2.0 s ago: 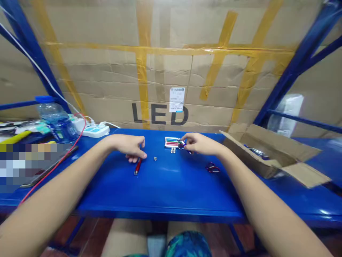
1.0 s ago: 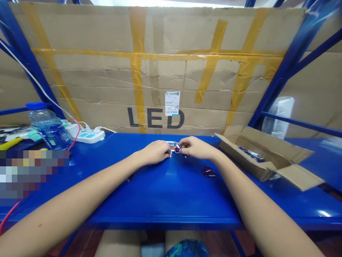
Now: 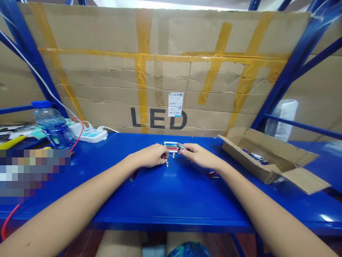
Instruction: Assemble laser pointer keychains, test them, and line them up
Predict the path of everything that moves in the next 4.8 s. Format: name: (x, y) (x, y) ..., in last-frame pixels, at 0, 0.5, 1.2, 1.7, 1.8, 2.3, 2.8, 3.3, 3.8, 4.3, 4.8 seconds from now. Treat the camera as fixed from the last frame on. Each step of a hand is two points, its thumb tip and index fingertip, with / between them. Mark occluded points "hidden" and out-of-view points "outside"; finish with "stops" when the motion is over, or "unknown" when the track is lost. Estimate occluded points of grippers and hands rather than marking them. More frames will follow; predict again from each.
silver end cap with ring: hidden hidden hidden hidden hidden hidden hidden hidden hidden (154, 164) (172, 151)
left hand: (164, 160)/(166, 162) (176, 151)/(177, 151) (167, 159)/(171, 160) (166, 163)/(164, 165) (166, 163)/(164, 165) (176, 151)/(178, 152) (171, 164)/(173, 165) (169, 162)/(170, 165) (180, 155)/(183, 155) (153, 159)/(158, 160) (171, 152)/(173, 154)
right hand: (180, 150)/(184, 156) (176, 156)/(180, 155) (181, 152)/(180, 154) (180, 155)/(179, 158) (180, 155)/(179, 158) (178, 154)/(178, 158) (183, 154)/(185, 152) (181, 151)/(181, 156) (182, 154)/(179, 157) (180, 154)/(179, 155) (177, 156)/(178, 158)

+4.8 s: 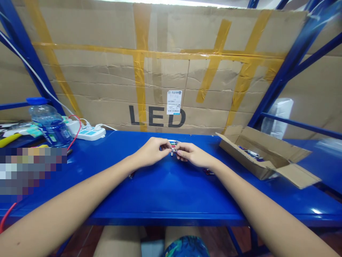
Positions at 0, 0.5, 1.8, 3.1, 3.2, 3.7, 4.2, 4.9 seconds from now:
purple laser pointer: (177, 149) (177, 151) (176, 150) (176, 149) (180, 148) (173, 145) (167, 149) (173, 148)
silver end cap with ring: (170, 148) (173, 149) (173, 150) (173, 148) (173, 147) (168, 140) hidden hidden
purple carabiner clip: (209, 169) (209, 169) (209, 169) (209, 169) (209, 169) (209, 169) (197, 164) (180, 149)
left hand: (170, 149)/(171, 151) (174, 150)/(174, 151) (175, 152)/(174, 154) (177, 149)/(174, 151) (175, 146)/(172, 148) (170, 140)/(168, 141) (171, 138)/(170, 139) (178, 150)/(179, 152)
right hand: (175, 153)/(177, 155) (174, 154)/(178, 152) (177, 151)/(180, 157) (176, 150)/(173, 154) (184, 141)/(180, 145) (201, 164)/(212, 166) (199, 166)/(198, 166) (180, 149)/(179, 151)

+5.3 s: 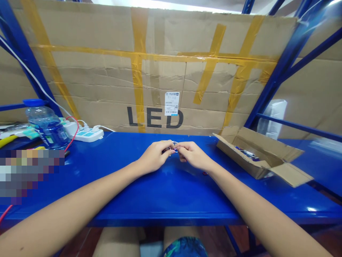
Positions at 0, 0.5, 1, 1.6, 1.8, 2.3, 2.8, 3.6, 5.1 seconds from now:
purple laser pointer: (171, 151) (171, 148) (171, 149) (171, 152) (170, 152) (169, 150) (169, 151) (169, 144) (180, 146)
left hand: (174, 151)/(174, 153) (174, 148)/(178, 145) (178, 150)/(176, 140) (175, 149)/(175, 146) (174, 149)/(175, 147) (174, 148)/(175, 148) (174, 149)/(175, 148) (169, 143)/(170, 142) (154, 125)/(168, 132)
right hand: (177, 147)/(178, 155) (181, 145)/(174, 147) (178, 144)/(170, 144) (177, 144)/(169, 143) (176, 144)/(168, 144) (175, 145)/(169, 150) (176, 144)/(170, 145) (179, 147)/(178, 149) (178, 147)/(175, 150)

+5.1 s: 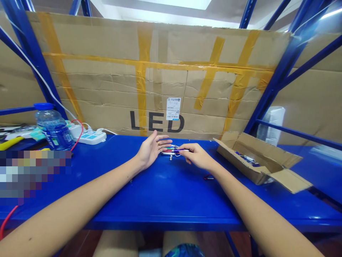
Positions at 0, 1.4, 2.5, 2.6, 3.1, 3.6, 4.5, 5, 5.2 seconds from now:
purple laser pointer: (181, 151) (182, 152) (184, 150) (184, 150) (184, 150) (183, 150) (172, 139) (169, 140) (169, 141)
left hand: (156, 129)/(170, 136) (157, 130)/(171, 137) (157, 130)/(171, 137) (157, 130)/(171, 138) (157, 130)/(171, 138) (159, 130)/(172, 138) (168, 140)/(169, 138) (164, 139)/(166, 138) (164, 140)/(166, 140)
right hand: (179, 151)/(176, 154) (179, 152)/(177, 156) (182, 148)/(179, 153) (181, 149)/(179, 153) (182, 148)/(180, 153) (181, 148)/(180, 153) (180, 139)/(179, 139) (176, 139)/(175, 140) (177, 140)/(175, 142)

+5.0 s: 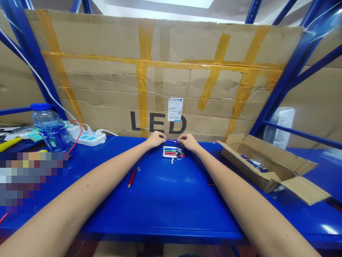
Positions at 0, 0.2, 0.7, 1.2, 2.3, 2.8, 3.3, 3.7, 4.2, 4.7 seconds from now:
red laser pointer: (132, 178) (132, 178) (132, 178) (132, 178) (132, 178) (165, 179) (188, 157) (187, 158) (187, 157) (183, 159)
silver end cap with ring: (138, 169) (138, 169) (138, 169) (138, 169) hidden (158, 170) (164, 173) stops
left hand: (166, 140)/(167, 140) (166, 142)/(167, 142) (166, 144)/(168, 144) (166, 144)/(168, 145) (140, 171)/(141, 167) (160, 172)/(158, 172) (171, 159)/(171, 162) (173, 161)/(172, 164) (172, 161)/(175, 163) (170, 164)/(169, 166)
right hand: (178, 140)/(176, 141) (179, 142)/(177, 143) (180, 145)/(178, 147) (177, 145)/(172, 146) (147, 175)/(151, 179) (169, 184)/(173, 186) (191, 160)/(190, 162) (191, 161)/(190, 162) (191, 162)/(189, 163) (186, 164)/(186, 165)

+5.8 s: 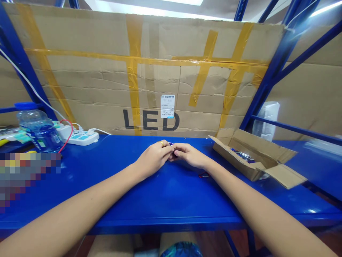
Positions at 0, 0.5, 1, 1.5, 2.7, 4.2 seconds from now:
left hand: (172, 153)/(175, 154) (166, 158)/(165, 159) (170, 159)/(164, 161) (165, 162)/(162, 165) (166, 155)/(168, 157) (171, 155)/(173, 154)

